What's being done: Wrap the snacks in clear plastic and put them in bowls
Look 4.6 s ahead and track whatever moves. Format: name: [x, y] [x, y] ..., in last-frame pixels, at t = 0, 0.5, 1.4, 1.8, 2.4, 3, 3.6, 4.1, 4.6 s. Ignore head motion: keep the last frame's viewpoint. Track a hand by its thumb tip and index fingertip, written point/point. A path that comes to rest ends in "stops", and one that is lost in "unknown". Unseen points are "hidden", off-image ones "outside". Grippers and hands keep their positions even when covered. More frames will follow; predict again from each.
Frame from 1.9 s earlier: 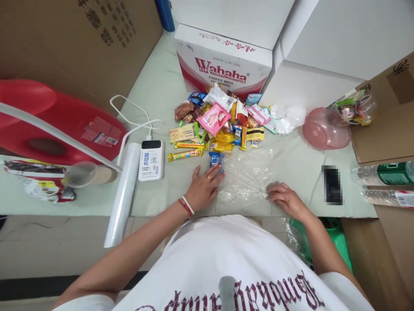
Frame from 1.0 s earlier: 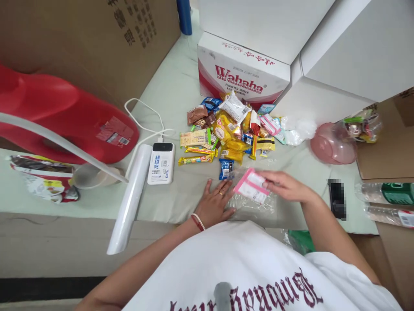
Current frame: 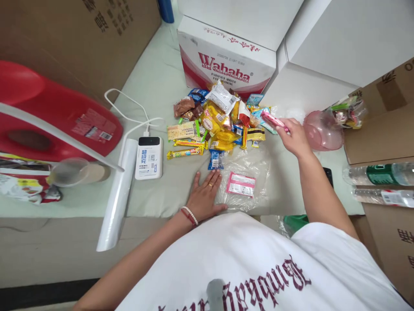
clear plastic sheet: [245, 183] [245, 183] [245, 183] [245, 183] [244, 182] [244, 176] [244, 173] [237, 178] [238, 181]
pink wafer packet: [274, 121] [240, 183] [245, 175] [241, 181] [242, 180] [242, 175] [242, 174] [237, 177] [237, 178]
left hand: [227, 203]/[224, 176] [225, 205]/[224, 177] [223, 207]/[219, 178] [216, 202]/[225, 188] [216, 185]/[214, 189] [237, 194]/[248, 187] [233, 181]/[241, 173] [226, 181]/[228, 175] [213, 177]/[214, 178]
right hand: [275, 128]/[274, 124] [240, 191]/[242, 172] [249, 187]/[244, 166] [248, 200]/[245, 174] [268, 187]/[265, 187] [256, 173]/[260, 177] [237, 158]/[235, 156] [245, 186]/[232, 182] [248, 187]/[232, 184]

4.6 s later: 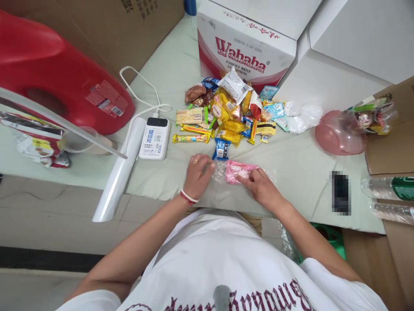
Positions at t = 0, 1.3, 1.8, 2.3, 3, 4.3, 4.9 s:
clear plastic sheet: [241, 174] [247, 173] [234, 173] [251, 176] hidden [312, 151] [312, 151]
pink wafer packet: [241, 173] [244, 173] [234, 173] [251, 176] hidden [312, 151] [312, 151]
clear plastic sheet: hidden hidden hidden hidden hidden [238, 174] [239, 162]
left hand: [215, 166]/[217, 167] [246, 182]/[250, 177] [233, 173]/[228, 166] [245, 181]/[241, 181] [194, 192]/[193, 191] [234, 173]/[227, 179] [236, 156]/[226, 163]
right hand: [251, 183]/[235, 177] [253, 170]/[254, 172] [242, 176]/[235, 171] [253, 181]/[255, 170] unknown

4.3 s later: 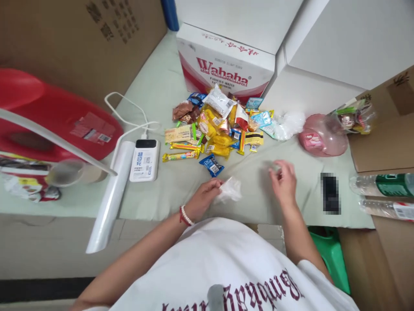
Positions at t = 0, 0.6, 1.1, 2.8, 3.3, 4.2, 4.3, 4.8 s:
clear plastic sheet: [229, 189] [229, 176] [222, 168] [236, 187] [237, 184] [231, 184] stops
left hand: [225, 190]/[218, 195] [225, 171]/[217, 178] [228, 174]/[223, 178] [230, 188]/[226, 190] [222, 186]/[220, 190] [224, 190]/[223, 191] [227, 193]/[226, 194] [226, 188]/[223, 191]
right hand: [271, 169]/[273, 164] [279, 175]/[282, 164] [234, 180]/[237, 181] unknown

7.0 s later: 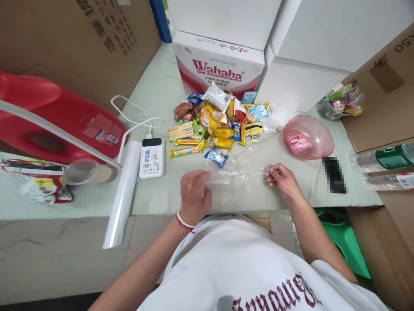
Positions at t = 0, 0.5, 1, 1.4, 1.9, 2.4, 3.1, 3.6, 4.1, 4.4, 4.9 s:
clear plastic sheet: [238, 175] [246, 175] [241, 180] [253, 184] [242, 183] [242, 183] [242, 183] [242, 183] [242, 176] [235, 172] [238, 171]
yellow snack packet: [223, 133] [223, 133] [223, 133] [223, 133] [223, 133] [250, 161] [245, 180] [237, 171] [237, 171] [237, 171] [234, 165]
left hand: [210, 184]/[210, 172] [221, 188]/[229, 191] [208, 202]/[218, 196] [231, 193]/[231, 175] [223, 194]/[222, 173] [221, 196]/[218, 173] [222, 197]/[231, 183] [202, 200]/[217, 181] [214, 188]/[213, 193] [207, 172]/[204, 166] [215, 176]/[229, 168]
right hand: [267, 169]/[270, 172] [269, 169]/[273, 172] [280, 166]/[276, 163] [282, 202]/[272, 197] [246, 149]/[245, 141] [257, 151]/[254, 158] [246, 187]/[240, 175] [256, 222]/[249, 199] [256, 172]/[257, 175] [256, 168]/[259, 170] [240, 158]/[235, 159]

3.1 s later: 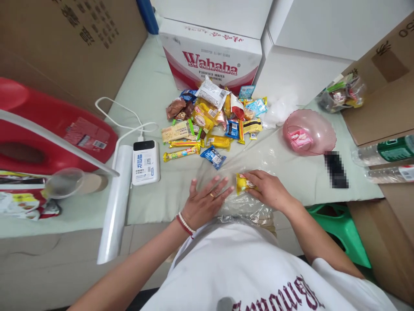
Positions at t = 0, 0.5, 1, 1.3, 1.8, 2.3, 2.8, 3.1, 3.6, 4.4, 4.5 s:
clear plastic sheet: [249, 188] [249, 188] [243, 178] [235, 174] [238, 172] [235, 177] [231, 177] [227, 177] [231, 180] [240, 178] [243, 177]
yellow snack packet: [246, 182] [238, 176] [238, 176] [238, 176] [234, 169] [234, 176] [233, 174] [230, 174] [230, 178] [236, 177] [236, 178]
left hand: [222, 200]/[232, 185] [202, 204]/[217, 184] [214, 192]/[213, 196] [206, 174]/[202, 168] [214, 179]/[229, 169] [202, 161]/[198, 153] [214, 186]/[215, 190] [219, 174]/[202, 155] [207, 184]/[212, 185] [232, 180]/[237, 175] [232, 179]/[233, 171]
right hand: [247, 188]/[240, 175] [259, 224]/[251, 202] [257, 172]/[258, 175] [257, 168]/[259, 169] [239, 158]/[234, 159] [236, 192]/[236, 194] [239, 185]/[228, 174] [238, 186]/[225, 175] [239, 187]/[224, 185] [248, 183]/[243, 177] [254, 177]/[256, 168]

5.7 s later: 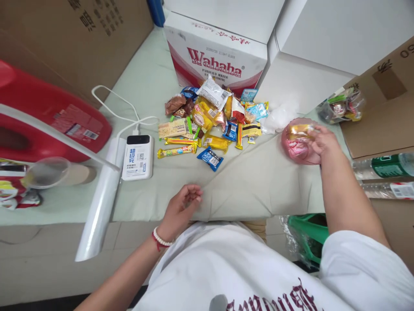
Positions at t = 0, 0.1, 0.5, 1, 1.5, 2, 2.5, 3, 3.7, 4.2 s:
clear plastic sheet: hidden hidden hidden [259, 140] [223, 175] [224, 181] [231, 177] [226, 187] [222, 178] [219, 179]
left hand: [202, 196]/[199, 190] [198, 199]/[195, 193] [195, 202]/[195, 197] [221, 182]/[220, 183] [212, 172]/[211, 173] [212, 179]/[210, 178] [220, 192]/[217, 178] [219, 175]/[221, 177] [193, 165]/[209, 169] unknown
right hand: [310, 128]/[310, 123] [301, 128]/[302, 129] [293, 106]/[297, 106] [268, 139]/[273, 138] [269, 164]/[270, 164] [241, 174]/[241, 174] [249, 169]/[248, 168] [251, 168]/[247, 169] [237, 171]/[230, 158] [228, 169]/[231, 167]

